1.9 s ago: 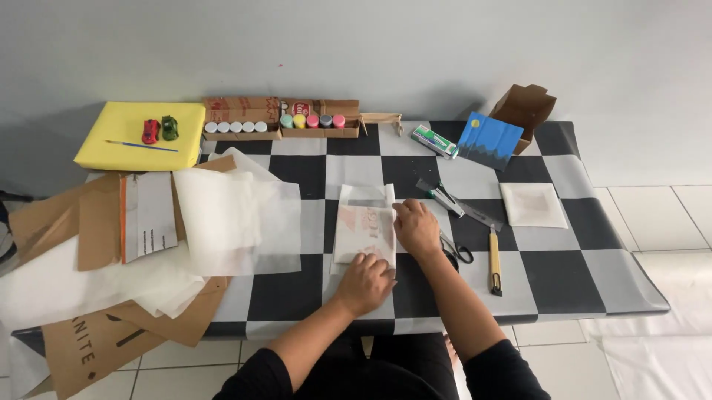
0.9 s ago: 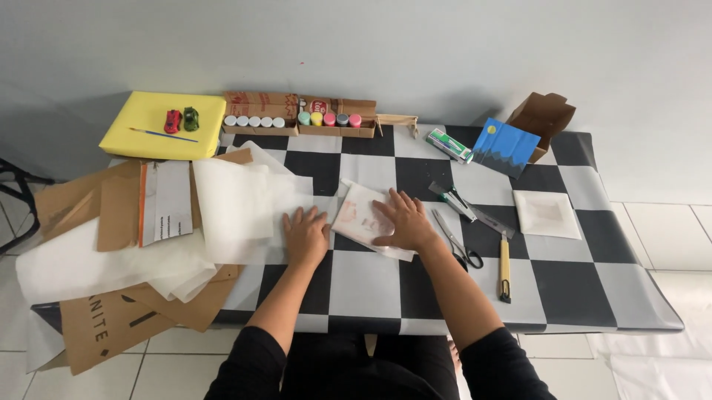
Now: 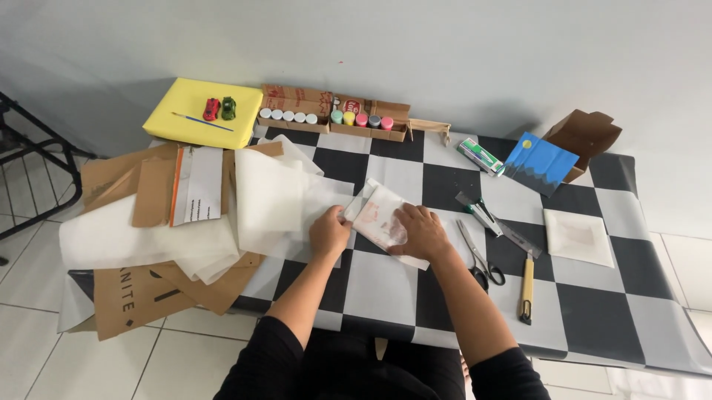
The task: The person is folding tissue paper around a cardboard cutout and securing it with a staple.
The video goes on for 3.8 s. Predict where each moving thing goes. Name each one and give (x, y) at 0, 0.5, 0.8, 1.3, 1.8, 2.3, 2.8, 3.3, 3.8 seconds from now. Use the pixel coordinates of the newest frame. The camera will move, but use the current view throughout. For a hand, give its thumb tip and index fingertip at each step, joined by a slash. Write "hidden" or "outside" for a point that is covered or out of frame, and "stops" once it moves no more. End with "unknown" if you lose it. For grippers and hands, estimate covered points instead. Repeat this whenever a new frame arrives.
left hand: (349, 224)/(342, 211) (340, 218)/(342, 212) (335, 222)/(337, 220) (337, 224)/(340, 215) (343, 233)/(348, 224) (341, 236)/(344, 224) (347, 231)/(350, 220) (347, 218)/(351, 218) (350, 213)/(347, 218)

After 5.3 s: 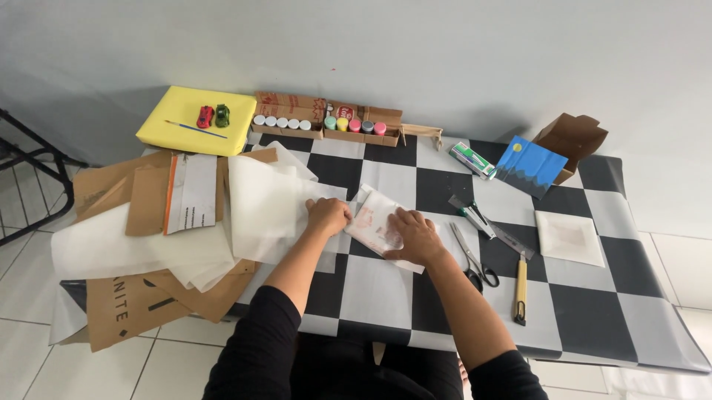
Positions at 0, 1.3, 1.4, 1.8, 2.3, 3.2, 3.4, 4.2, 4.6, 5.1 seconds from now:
paper-wrapped cardboard square: (377, 223) (376, 224) (376, 224) (380, 231) (384, 228) (397, 222) (419, 202) (398, 229) (403, 231) (403, 237)
white tissue paper sheet: (360, 199) (360, 200) (360, 200) (366, 212) (355, 217) (382, 249) (391, 230) (389, 263) (394, 268) (396, 275)
left hand: (346, 218)/(349, 221) (340, 221)/(349, 219) (340, 222)/(350, 219) (338, 233)/(342, 223) (345, 242)/(352, 233) (357, 239)/(359, 232) (356, 240)/(358, 236) (363, 242)/(358, 247) (375, 233)/(373, 217) (379, 252)/(374, 224)
right hand: (381, 258)/(391, 218) (378, 262)/(382, 205) (379, 262)/(383, 206) (382, 250)/(388, 202) (379, 251)/(385, 213) (389, 253)/(400, 224) (418, 225)/(423, 204) (399, 268)/(398, 234) (402, 261)/(401, 232) (429, 253)/(435, 239)

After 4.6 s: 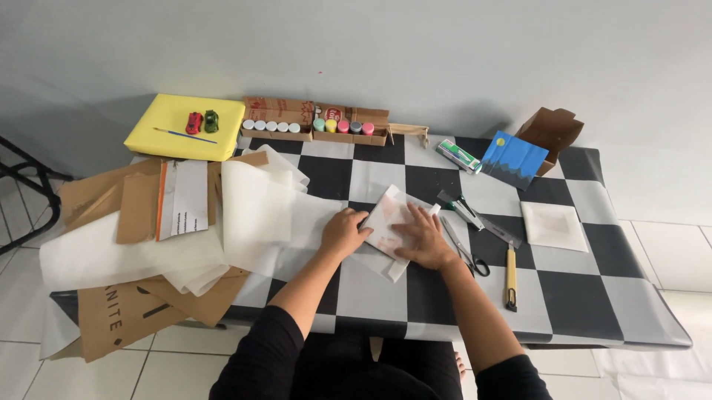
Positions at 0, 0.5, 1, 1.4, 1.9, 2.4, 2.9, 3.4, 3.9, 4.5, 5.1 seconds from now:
paper-wrapped cardboard square: (394, 227) (395, 233) (393, 233) (393, 225) (376, 196) (390, 248) (380, 252) stops
white tissue paper sheet: (387, 263) (390, 270) (389, 270) (388, 264) (393, 222) (364, 201) (396, 196) (411, 188) (394, 192) (376, 207) (379, 207)
left hand: (367, 230)/(364, 215) (371, 248)/(365, 222) (368, 238)/(362, 227) (372, 227)/(365, 223) (376, 216)/(368, 210) (363, 220)/(360, 208) (351, 212)/(356, 216) (365, 240)/(363, 223) (359, 222)/(360, 219) (370, 225)/(355, 226) (365, 225)/(359, 225)
right hand: (394, 256)/(392, 228) (421, 248)/(426, 233) (422, 248)/(423, 232) (424, 241)/(428, 222) (384, 231)/(397, 222) (410, 229)/(408, 225) (403, 218)/(415, 216) (416, 212)/(414, 221) (412, 211)/(417, 208) (400, 215)/(407, 208) (399, 222)/(411, 207)

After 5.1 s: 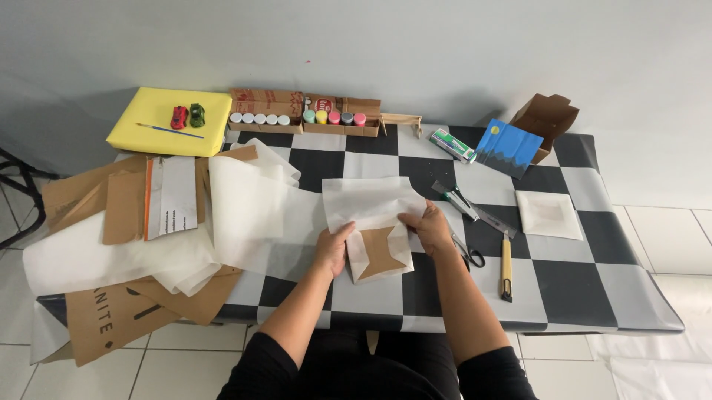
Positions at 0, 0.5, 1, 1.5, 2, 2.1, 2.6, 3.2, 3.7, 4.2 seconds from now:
paper-wrapped cardboard square: (378, 249) (380, 244) (381, 241) (383, 242) (385, 240) (384, 241) (386, 227) (366, 237) (363, 226) (375, 233)
white tissue paper sheet: (372, 202) (378, 202) (379, 203) (380, 204) (383, 203) (379, 202) (368, 184) (363, 195) (358, 189) (369, 196)
small green and silver stapler: (461, 203) (461, 203) (461, 203) (461, 203) (461, 203) (461, 203) (461, 203) (437, 195) (413, 230) (406, 217)
left hand: (357, 220)/(352, 220) (351, 215)/(347, 217) (366, 217)/(355, 213) (375, 220)/(361, 214) (374, 218)/(365, 215) (373, 217)/(363, 215) (372, 206)/(360, 207) (354, 211)/(343, 209) (345, 202)/(335, 199) (356, 216)/(350, 216)
right hand: (392, 217)/(404, 202) (401, 215)/(413, 199) (400, 208)/(414, 193) (395, 212)/(412, 195) (401, 208)/(414, 194) (404, 208)/(415, 197) (491, 225)/(498, 220) (444, 213)/(437, 201) (414, 235)/(414, 234) (408, 214)/(401, 217)

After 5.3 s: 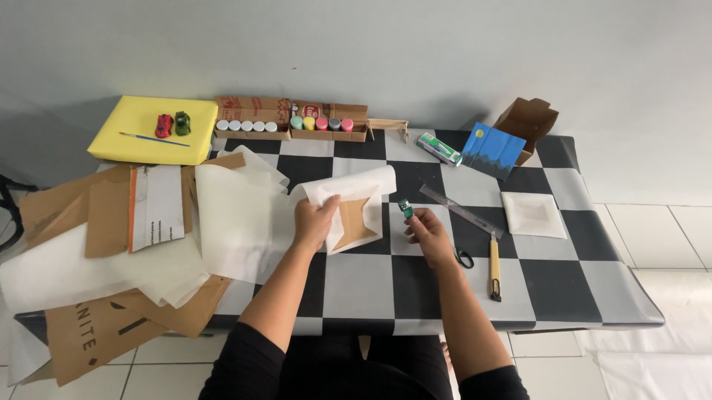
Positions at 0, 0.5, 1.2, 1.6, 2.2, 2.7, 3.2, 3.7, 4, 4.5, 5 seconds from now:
paper-wrapped cardboard square: (354, 222) (359, 224) (366, 233) (369, 233) (366, 227) (371, 230) (376, 233) stops
white tissue paper sheet: (347, 187) (364, 198) (366, 203) (367, 200) (375, 204) (370, 198) (364, 196) (361, 198) (359, 197) (368, 202) (371, 200)
small green and silver stapler: (409, 214) (402, 218) (405, 217) (400, 213) (403, 221) (396, 214) (398, 209) stops
left hand: (341, 197)/(335, 200) (349, 205)/(344, 210) (353, 211)/(349, 214) (354, 212)/(350, 213) (358, 213)/(352, 212) (355, 211)/(349, 210) (355, 212)/(350, 213) (355, 212)/(346, 213) (353, 213)/(344, 214) (354, 215)/(347, 216) (357, 212)/(350, 212)
right hand: (411, 217)/(407, 215) (396, 227)/(400, 216) (403, 224)/(415, 208) (403, 219)/(414, 201) (400, 223)/(411, 192) (408, 212)/(415, 203) (398, 215)/(408, 204) (391, 214)/(397, 205) (393, 212)/(399, 205) (400, 215)/(406, 209) (397, 201)/(401, 198)

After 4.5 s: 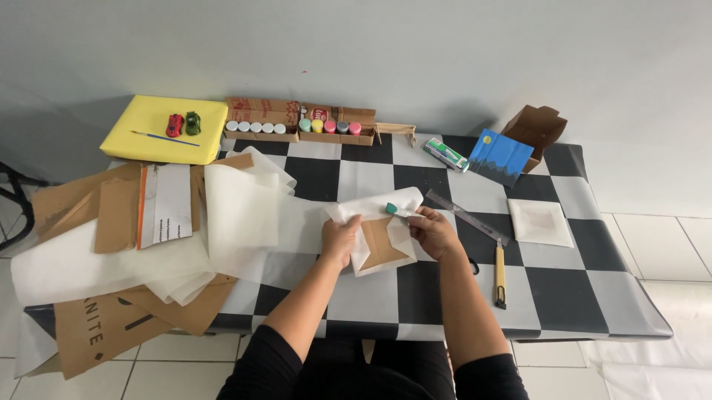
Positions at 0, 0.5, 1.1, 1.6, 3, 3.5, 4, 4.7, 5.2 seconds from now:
small green and silver stapler: (403, 212) (399, 212) (399, 212) (398, 213) (391, 220) (391, 221) (391, 222) (389, 221) (403, 213)
left hand: (360, 219)/(352, 219) (363, 216)/(356, 215) (364, 212)/(358, 212) (363, 214)/(358, 214) (365, 229)/(382, 214) (361, 230)/(379, 216) (365, 231)/(381, 219) (372, 228)/(378, 229) (352, 212)/(330, 196)
right hand: (405, 220)/(412, 214) (404, 205)/(407, 202) (401, 208)/(412, 200) (398, 206)/(407, 202) (392, 220)/(413, 215) (384, 218)/(416, 214) (385, 219)/(415, 214) (386, 219)/(408, 213) (399, 210)/(412, 206)

